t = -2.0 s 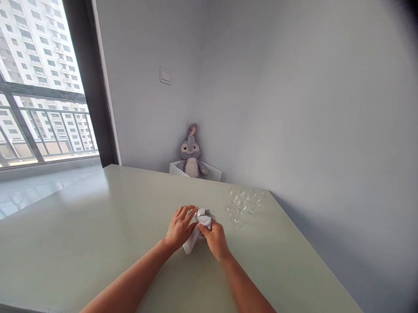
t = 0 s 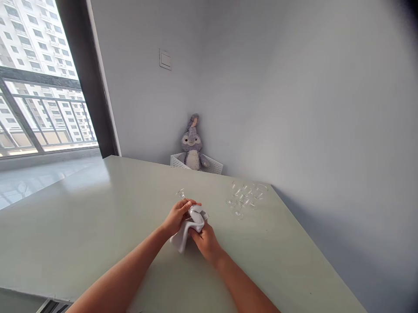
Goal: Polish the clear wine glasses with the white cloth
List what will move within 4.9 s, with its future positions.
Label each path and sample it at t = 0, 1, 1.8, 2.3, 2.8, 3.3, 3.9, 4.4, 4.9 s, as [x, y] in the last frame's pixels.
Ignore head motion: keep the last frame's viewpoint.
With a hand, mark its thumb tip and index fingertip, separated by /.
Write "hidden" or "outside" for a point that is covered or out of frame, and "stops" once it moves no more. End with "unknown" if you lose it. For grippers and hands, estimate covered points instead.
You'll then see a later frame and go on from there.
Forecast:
white cloth: hidden [203, 207] [208, 219] [208, 215] [209, 214] [203, 223] [213, 208] [200, 218] [193, 241]
clear wine glass: [193, 210] [194, 210] [196, 211] [203, 226] [208, 210] [201, 212] [185, 206] [192, 211] [194, 212]
left hand: [191, 202]/[196, 204] [195, 206]/[198, 212] [198, 210]/[199, 210] [205, 230]/[210, 228] [205, 229]/[215, 224] [194, 207]/[201, 201] [187, 199]/[188, 197] [198, 210]/[196, 201] [198, 211]/[199, 206]

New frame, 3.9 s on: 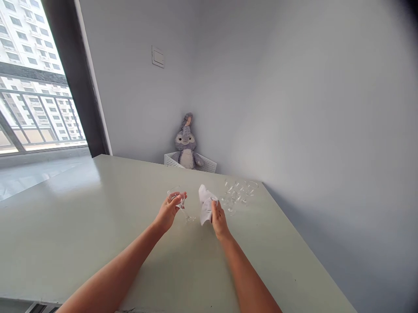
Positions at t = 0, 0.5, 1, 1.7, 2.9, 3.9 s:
white cloth: [206, 204] [193, 214] [186, 237] [189, 225] [189, 228] [193, 208]
clear wine glass: [179, 203] [186, 208] [188, 209] [181, 211] [187, 210] [183, 207]
left hand: [180, 196]/[181, 194] [191, 206]/[189, 198] [191, 208]/[192, 203] [190, 205]/[186, 202] [189, 205]/[189, 201] [189, 203]/[183, 196]
right hand: [214, 202]/[208, 201] [189, 219]/[187, 216] [189, 221]/[187, 223] [189, 220]/[190, 220] [190, 221]/[188, 217] [191, 220]/[187, 212]

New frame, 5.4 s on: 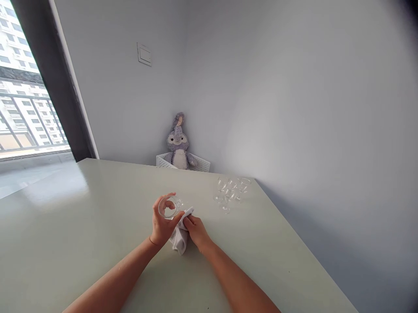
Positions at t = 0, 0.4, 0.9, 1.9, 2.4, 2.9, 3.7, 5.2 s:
white cloth: [182, 233] [175, 241] [182, 230] [183, 231] [184, 234] [183, 240] [209, 227] [216, 230]
clear wine glass: [170, 209] [181, 218] [232, 215] [239, 200] [236, 198] stops
left hand: [181, 210]/[167, 198] [191, 224]/[181, 204] [195, 234]/[200, 215] [191, 229]/[194, 227] [190, 213]/[192, 221] [188, 212]/[189, 221] [184, 213]/[188, 205] [187, 215]/[188, 218]
right hand: [183, 217]/[181, 223] [189, 221]/[186, 221] [222, 220]/[221, 218] [242, 209]/[244, 208] [200, 230]/[196, 221] [199, 235]/[198, 210] [236, 207]/[230, 206] [245, 215]/[241, 212]

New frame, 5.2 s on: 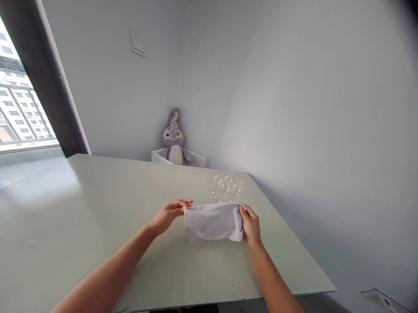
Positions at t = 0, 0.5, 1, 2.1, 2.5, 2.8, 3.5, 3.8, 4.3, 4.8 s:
white cloth: [213, 223] [207, 225] [189, 241] [196, 255] [198, 260] [193, 257] stops
clear wine glass: [221, 191] [221, 191] [221, 191] [221, 191] [221, 191] [223, 194] [181, 196] [180, 197] [138, 183] [128, 179]
clear wine glass: [217, 183] [217, 183] [217, 183] [217, 183] [217, 183] [217, 183] [217, 183] [203, 184] [194, 186] [186, 188]
left hand: [185, 209]/[186, 211] [180, 201]/[181, 203] [168, 201]/[166, 196] [176, 208]/[178, 203] [194, 233]/[194, 225] [192, 220]/[188, 221] [184, 207]/[179, 200] [181, 204]/[181, 197] [144, 188]/[143, 186] [162, 198]/[160, 193]
right hand: [240, 208]/[236, 205] [237, 211]/[233, 213] [199, 247]/[191, 234] unknown

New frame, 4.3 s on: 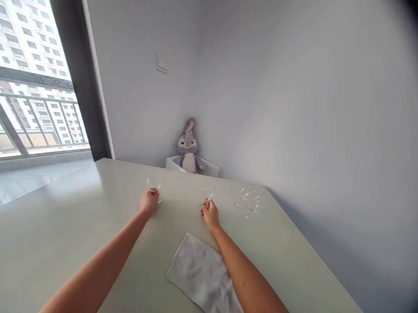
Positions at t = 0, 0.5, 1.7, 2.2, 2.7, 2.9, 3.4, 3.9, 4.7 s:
clear wine glass: [251, 206] [251, 206] [251, 206] [251, 206] [251, 206] [253, 208] [231, 207] [175, 199] [155, 190]
clear wine glass: [154, 189] [145, 185] stops
clear wine glass: [208, 197] [200, 198] [135, 194] stops
clear wine glass: [244, 197] [244, 197] [238, 197] [221, 198] [204, 201] [203, 200] [170, 206] [128, 206] [125, 205]
left hand: [159, 194]/[158, 192] [175, 206]/[174, 201] [144, 200]/[143, 199] [156, 214]/[152, 209] [186, 214]/[182, 202] [204, 208]/[199, 195] [176, 212]/[174, 208] [135, 212]/[134, 206] [133, 211]/[131, 205]
right hand: [204, 207]/[203, 202] [207, 208]/[204, 200] [229, 204]/[230, 196] [215, 208]/[212, 201] unknown

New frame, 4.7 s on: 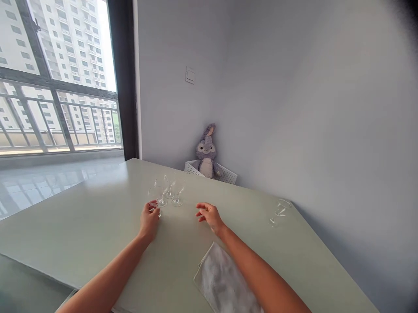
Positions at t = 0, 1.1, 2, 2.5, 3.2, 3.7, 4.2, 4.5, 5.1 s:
white cloth: [222, 281] [222, 281] [222, 281] [214, 282] [241, 204] [300, 234] [276, 260] [249, 260] [239, 243]
clear wine glass: [280, 213] [198, 206] [172, 197] [172, 197] [172, 197] [172, 197] [172, 197] [174, 201] [203, 208]
left hand: [160, 208]/[158, 202] [158, 206]/[157, 203] [157, 210]/[154, 204] [144, 205]/[133, 199] [162, 214]/[162, 209] [163, 214]/[163, 209] [174, 213]/[170, 209] [167, 198]/[171, 199] [195, 200]/[199, 205]
right hand: [201, 211]/[200, 206] [192, 214]/[192, 211] [185, 210]/[181, 205] outside/[224, 284] [240, 209]/[241, 202] [299, 243]/[296, 233] [284, 295]/[275, 269] [249, 279]/[247, 254] [249, 228]/[247, 236]

